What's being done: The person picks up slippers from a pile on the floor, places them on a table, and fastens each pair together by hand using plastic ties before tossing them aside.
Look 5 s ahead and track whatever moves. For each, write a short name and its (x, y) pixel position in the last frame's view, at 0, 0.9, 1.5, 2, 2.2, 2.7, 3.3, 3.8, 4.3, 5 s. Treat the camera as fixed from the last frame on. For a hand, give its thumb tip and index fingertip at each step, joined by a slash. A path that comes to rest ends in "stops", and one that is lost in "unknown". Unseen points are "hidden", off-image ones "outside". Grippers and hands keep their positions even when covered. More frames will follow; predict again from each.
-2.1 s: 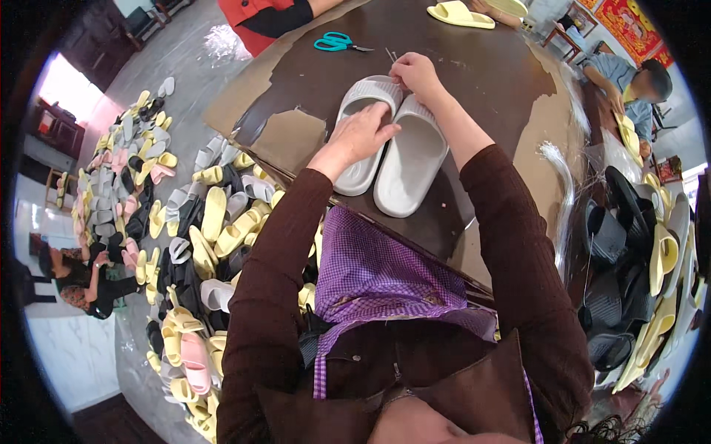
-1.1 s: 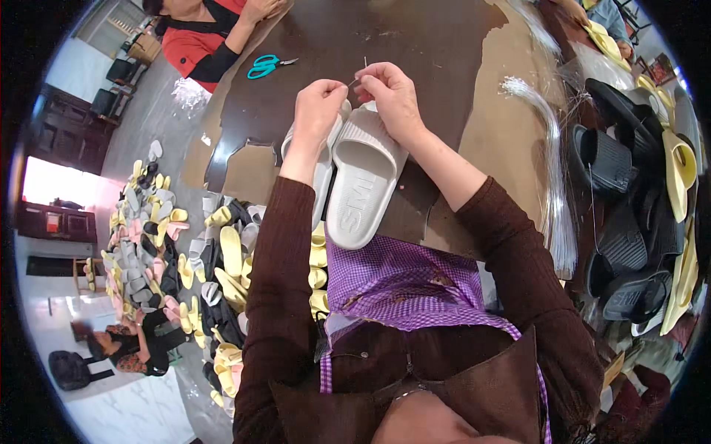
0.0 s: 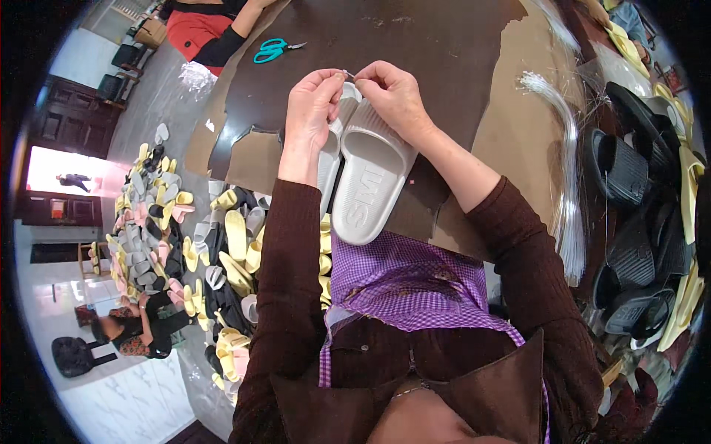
light gray slipper: (331, 155) (331, 155) (357, 111) hidden hidden hidden hidden hidden hidden hidden
light gray slipper: (372, 174) (372, 174) (426, 137) hidden hidden hidden hidden hidden hidden hidden
light gray slipper: hidden hidden hidden hidden hidden (325, 436) (329, 432) (322, 429) (330, 422) (172, 298)
light gray slipper: hidden hidden hidden hidden hidden (314, 423) (321, 414) (318, 414) (320, 402) (214, 272)
left hand: (342, 75)/(343, 75) (276, 97)/(273, 83) (257, 207)/(255, 198) (271, 214)/(267, 201) (277, 215)/(274, 206) (317, 370)/(316, 371) (323, 415)/(329, 426) (320, 422)/(323, 422) (335, 404)/(327, 405) (207, 305)/(200, 301)
right hand: (361, 82)/(359, 82) (352, 82)/(344, 72) (389, 90)/(392, 89) (631, 34)/(628, 25) (575, 16)/(571, 9) (365, 117)/(354, 117) (356, 100)/(347, 97) (408, 81)/(403, 74) (456, 74)/(451, 69) (324, 210)/(301, 180)

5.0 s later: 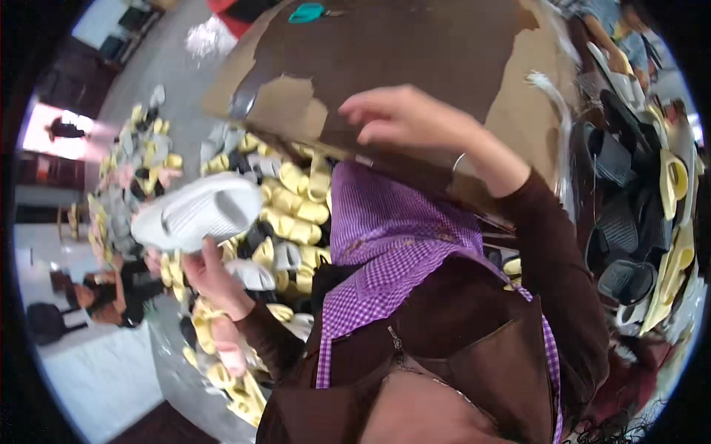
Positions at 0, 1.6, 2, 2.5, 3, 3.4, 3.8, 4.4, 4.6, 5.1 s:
light gray slipper: (172, 220) (289, 73) (269, 84) (394, 67) stops
light gray slipper: (217, 208) (359, 75) (446, 52) (447, 79) stops
left hand: (206, 239)/(198, 235) (238, 107)/(251, 98) (199, 109)/(211, 101) (305, 13)/(306, 15) (316, 97)/(318, 89) (334, 101)/(336, 93) (350, 103)/(352, 94) (449, 100)/(450, 87) (437, 101)/(437, 89) (348, 49)/(353, 48)
right hand: (365, 137)/(347, 108) (426, 59)/(417, 41) (518, 33)/(510, 15) (452, 0)/outside (559, 79)/(559, 78) (568, 96)/(570, 95) (574, 89)/(575, 86) (463, 79)/(452, 65) (443, 92)/(431, 75) (506, 99)/(503, 93)

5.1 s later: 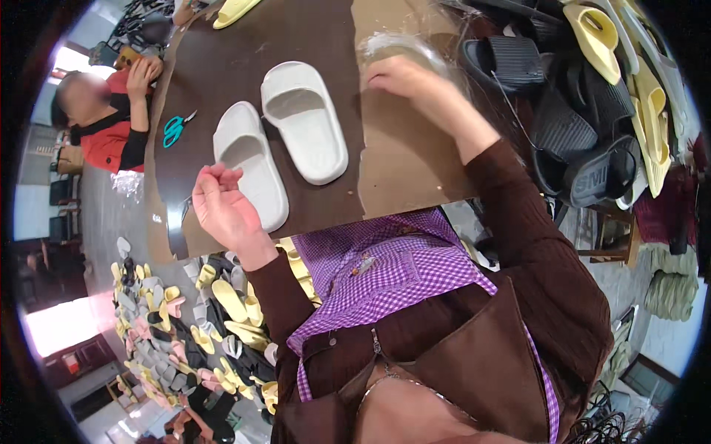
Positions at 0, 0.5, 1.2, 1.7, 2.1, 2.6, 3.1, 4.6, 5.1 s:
clear plastic tie: (369, 73) (324, 86) (280, 185) (290, 218) (286, 181) (280, 148) (276, 124) (251, 104) (255, 111)
left hand: (201, 180)/(205, 174) (212, 193)/(218, 187) (222, 210)/(233, 199) (261, 213)/(265, 205) (275, 203)/(257, 189) (278, 156)/(275, 157) (272, 139)/(268, 145) (261, 149)/(258, 150) (256, 155)/(249, 145)
right hand: (370, 84)/(365, 80) (337, 88)/(325, 77) (292, 185)/(298, 177) (303, 216)/(311, 205) (300, 176)/(304, 170) (293, 139)/(293, 138) (292, 103)/(285, 95) (253, 98)/(253, 99) (263, 98)/(257, 97)

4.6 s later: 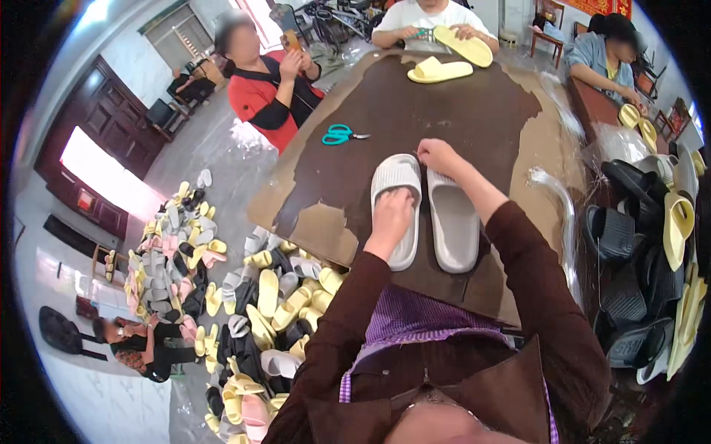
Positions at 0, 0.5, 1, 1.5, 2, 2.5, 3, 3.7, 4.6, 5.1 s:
clear plastic tie: (420, 161) (428, 170) (435, 165) (438, 160) (438, 162) (438, 167) stops
left hand: (410, 201)/(407, 200) (410, 203)/(410, 193) (435, 169)/(438, 170) (431, 160)/(432, 162) (433, 163)/(435, 165) stops
right hand: (421, 156)/(419, 157) (437, 164)/(433, 161) (440, 166)/(440, 162) (450, 164)/(449, 160) (446, 167)/(445, 163) stops

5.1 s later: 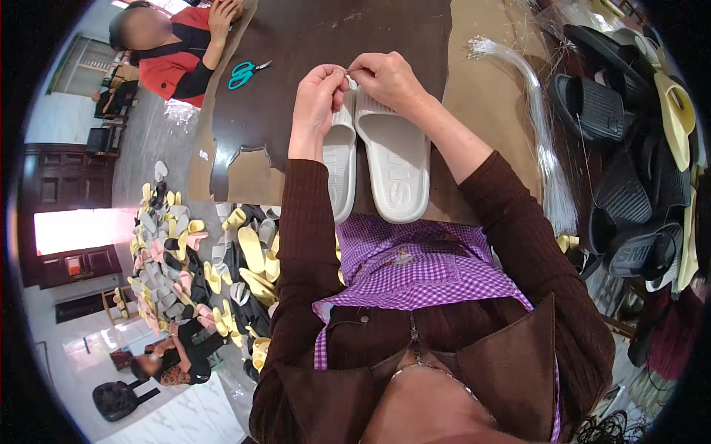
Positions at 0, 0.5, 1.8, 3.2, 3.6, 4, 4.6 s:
light gray slipper: (340, 161) (340, 161) (327, 143) hidden hidden hidden hidden
light gray slipper: (394, 154) (394, 154) (394, 136) hidden hidden hidden hidden
left hand: (340, 70)/(343, 72) (343, 72)/(347, 74) (289, 187)/(280, 175) (204, 339)/(159, 286) (175, 302)/(129, 271) (180, 308)/(134, 281) (320, 279)/(317, 274)
right hand: (356, 70)/(354, 68) (357, 71)/(355, 69) (372, 133)/(355, 124) outside (202, 298)/(217, 293) (264, 270)/(274, 267) (388, 188)/(384, 212)

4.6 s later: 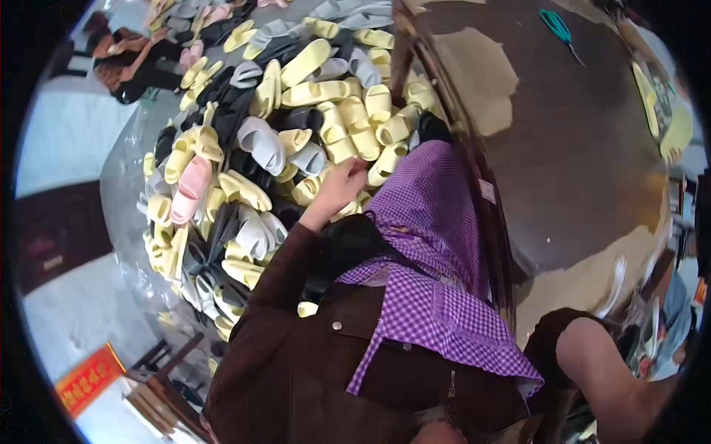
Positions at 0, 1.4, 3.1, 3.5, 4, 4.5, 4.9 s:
yellow slipper: (238, 270) (248, 272) (659, 326) (683, 293) (647, 175) (609, 152) (604, 138)
yellow slipper: (253, 277) (272, 278) (633, 335) (648, 344) (648, 247) (652, 265) (658, 277)
left hand: (360, 181)/(359, 172) (261, 272)/(258, 274) (611, 198)/(624, 182) (636, 139)/(632, 134) (568, 63)/(578, 65) (532, 63)/(541, 68) (526, 43)/(535, 47)
right hand: (637, 373)/(621, 366) (510, 211)/(503, 212) (636, 238)/(633, 228) (635, 233)/(636, 220) (619, 221)/(615, 213) (630, 230)/(626, 220) (633, 235)/(631, 225)

